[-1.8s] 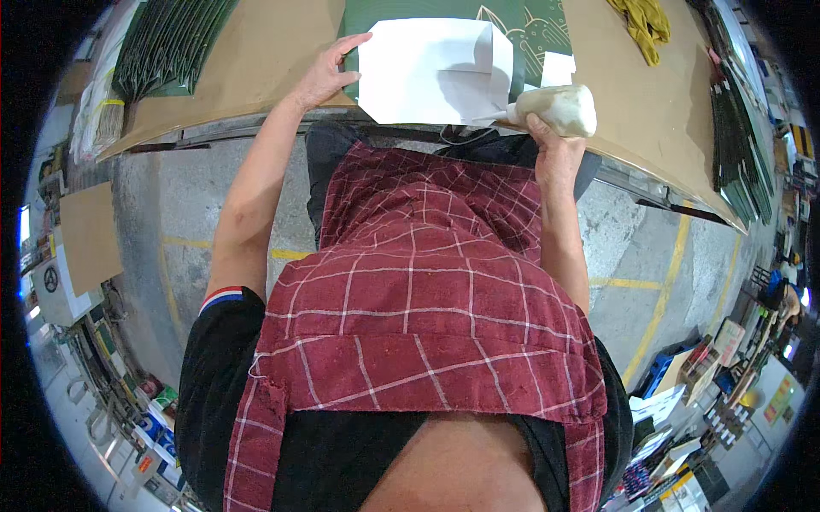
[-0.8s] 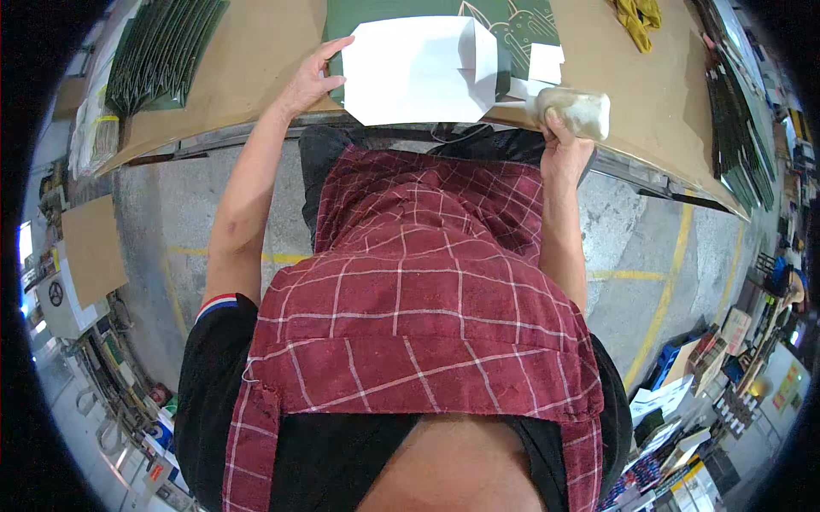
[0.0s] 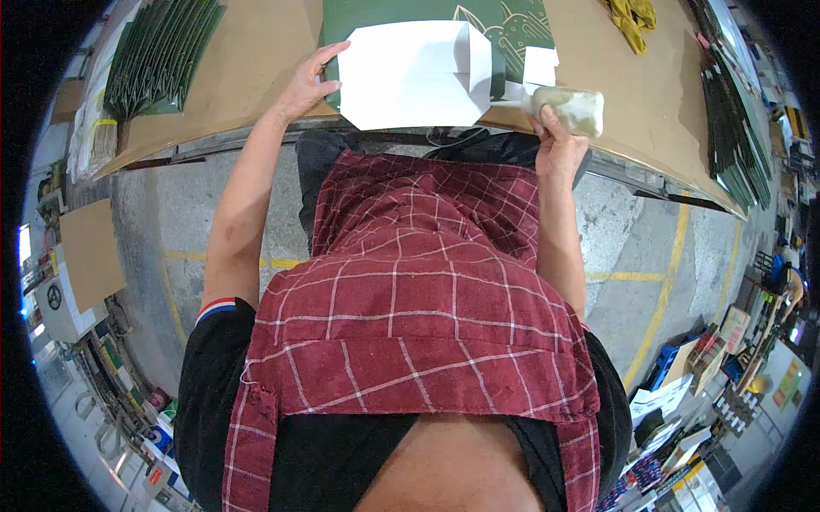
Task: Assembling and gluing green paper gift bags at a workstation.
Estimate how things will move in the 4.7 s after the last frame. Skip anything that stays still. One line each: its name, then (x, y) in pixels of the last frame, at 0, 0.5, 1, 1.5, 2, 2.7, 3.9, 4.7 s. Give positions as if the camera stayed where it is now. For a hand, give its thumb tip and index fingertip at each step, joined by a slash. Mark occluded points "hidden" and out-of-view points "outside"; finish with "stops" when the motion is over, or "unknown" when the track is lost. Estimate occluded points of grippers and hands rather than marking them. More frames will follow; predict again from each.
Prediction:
white plastic glue bottle: (565, 110) (656, 121) (650, 111) stops
green paper gift bag: (415, 73) (460, 41) (466, 40) (466, 45) (457, 54) (456, 49) (292, 42) hidden
green paper gift bag: (468, 12) (468, 12) (468, 12) (468, 12) (468, 12) (468, 12) (468, 12) (449, 35)
left hand: (338, 86)/(350, 45) (386, 68)/(406, 30) (379, 65)/(395, 30) (384, 126)/(399, 70) (387, 126)/(385, 88) (454, 107)/(471, 71) (198, 50)/(202, 19) (366, 106)/(358, 57)
right hand: (549, 110)/(565, 99) (665, 124)/(655, 135) (540, 84)/(539, 61) (548, 129)/(530, 90) (521, 147)/(519, 114) (490, 86)/(496, 65) (338, 71)/(351, 44) outside

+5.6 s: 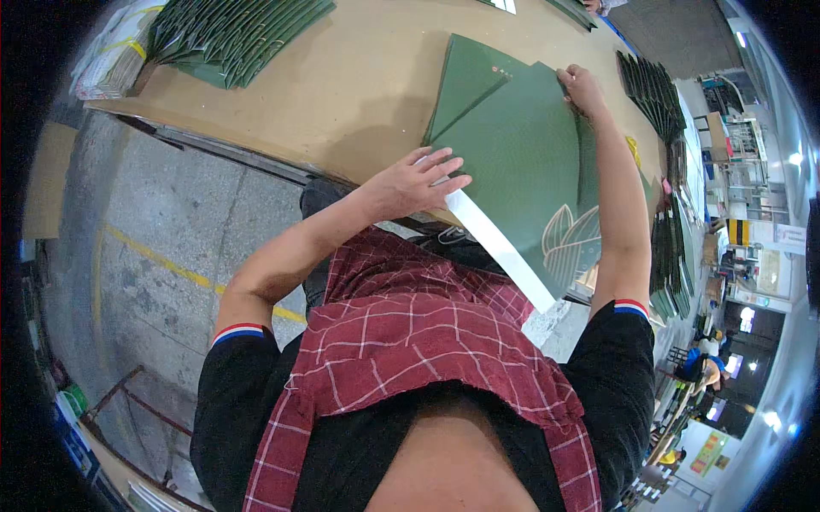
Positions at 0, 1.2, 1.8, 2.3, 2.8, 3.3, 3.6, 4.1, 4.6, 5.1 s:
green paper gift bag: (519, 179) (512, 169) (511, 182) (477, 169) (478, 168) (469, 157) (463, 159) (451, 171) (468, 177) (466, 179)
left hand: (443, 202)/(466, 179) (450, 167)/(436, 151) (463, 180)/(464, 155) (466, 172)/(477, 143) (424, 166)/(440, 137) (422, 162)/(439, 134) (426, 161)/(444, 134) (453, 167)/(461, 136) (462, 170)/(469, 138) (464, 171)/(473, 141)
right hand: (560, 68)/(564, 77) (441, 134)/(456, 131) (454, 85)/(461, 64) (495, 76)/(508, 57) (509, 143)/(528, 134) (542, 105)/(528, 113) (529, 105)/(524, 113) (516, 129)/(526, 122) (523, 212)/(535, 197) (509, 153)/(520, 132)

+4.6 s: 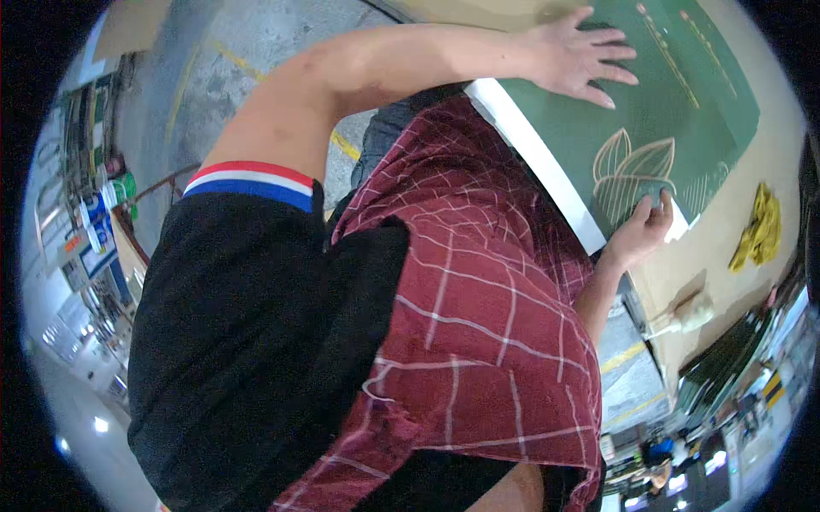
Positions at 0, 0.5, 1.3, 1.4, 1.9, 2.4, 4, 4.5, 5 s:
green paper gift bag: (609, 115) (604, 115) (609, 108) (612, 106) (611, 104) (639, 93) (637, 90) (632, 89) (619, 80)
left hand: (605, 101)/(631, 73) (607, 104)/(634, 79) (481, 75)/(528, 79) (478, 85)/(530, 88) (497, 96)/(536, 82) (560, 72)/outside (590, 99)/(625, 98) (471, 209)/(468, 200) (473, 224)/(441, 200)
right hand: (646, 195)/(668, 190) (668, 121)/(691, 109) (614, 228)/(615, 194) (614, 229)/(617, 197) (613, 222)/(621, 202) (633, 183)/(638, 183) (653, 142)/(675, 128) (657, 128)/(677, 114) (645, 123)/(667, 109)

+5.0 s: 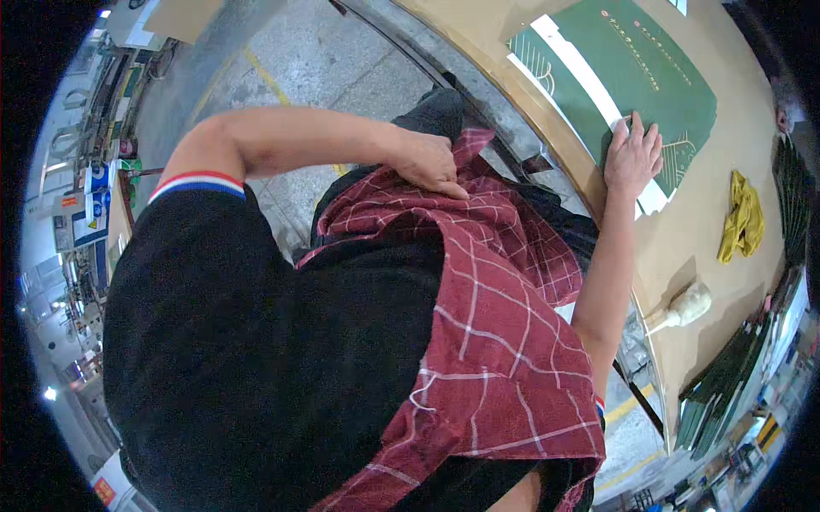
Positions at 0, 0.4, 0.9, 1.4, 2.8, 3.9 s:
green paper gift bag: (596, 92) (599, 76) (612, 92) (606, 94) (625, 95) (655, 128)
left hand: (461, 201)/(434, 185) (450, 178)/(417, 159) (560, 63)/(586, 52) (566, 76)/(588, 63) (539, 42)/(537, 37) (552, 109)/(561, 109)
right hand: (620, 125)/(639, 114) (613, 122)/(628, 116) (605, 120)/(623, 114) (649, 88)/(670, 92) (654, 179)/(662, 187) (579, 127)/(584, 123)

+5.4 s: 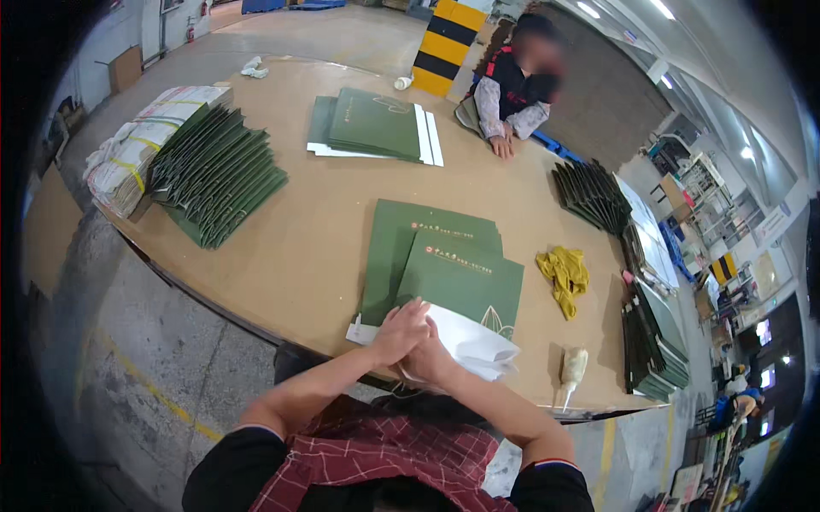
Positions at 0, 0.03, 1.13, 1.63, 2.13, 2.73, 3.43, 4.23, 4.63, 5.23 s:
green paper gift bag: (459, 307) (460, 308) (432, 310) (402, 301) (402, 301) (395, 312) (402, 317) (429, 337) (438, 336) (438, 325)
left hand: (408, 314)/(412, 297) (416, 321)/(417, 300) (358, 292)/(368, 274) (431, 358)/(446, 351) (446, 360)/(447, 349) (444, 367)/(448, 361) (360, 352)/(371, 325) (389, 361)/(392, 319) (359, 377)/(382, 357) (386, 335)/(386, 317)
right hand: (397, 360)/(393, 340) (398, 358)/(393, 338) (471, 382)/(478, 366) (458, 360)/(450, 351) (455, 347)/(459, 335) (472, 333)/(471, 317) (445, 340)/(447, 319) (438, 393)/(455, 361) (459, 408)/(455, 388) (482, 364)/(481, 363)

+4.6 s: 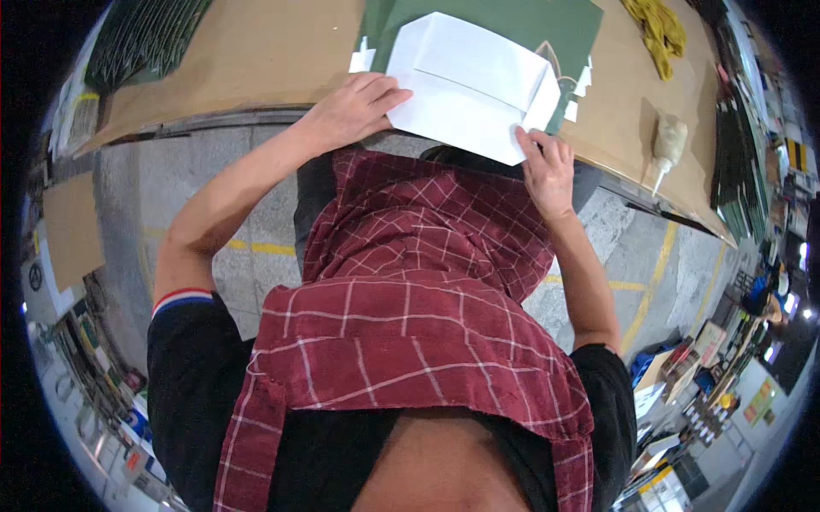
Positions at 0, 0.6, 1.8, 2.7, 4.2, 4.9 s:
white plastic glue bottle: (669, 142) (669, 142) (669, 142) (669, 142) (669, 139) (506, 15)
green paper gift bag: (487, 58) (485, 42) (482, 46) (483, 46) (491, 48) (479, 32)
left hand: (384, 125)/(408, 91) (409, 60)/(407, 39) (457, 51)/(471, 21) (386, 44)/(400, 25) (402, 40)/(407, 29) (404, 40)/(419, 25)
right hand: (524, 159)/(518, 131) (554, 100)/(552, 101) (541, 96)/(545, 86) (542, 98)/(548, 96) (662, 131)/(678, 134) (482, 34)/(512, 5)

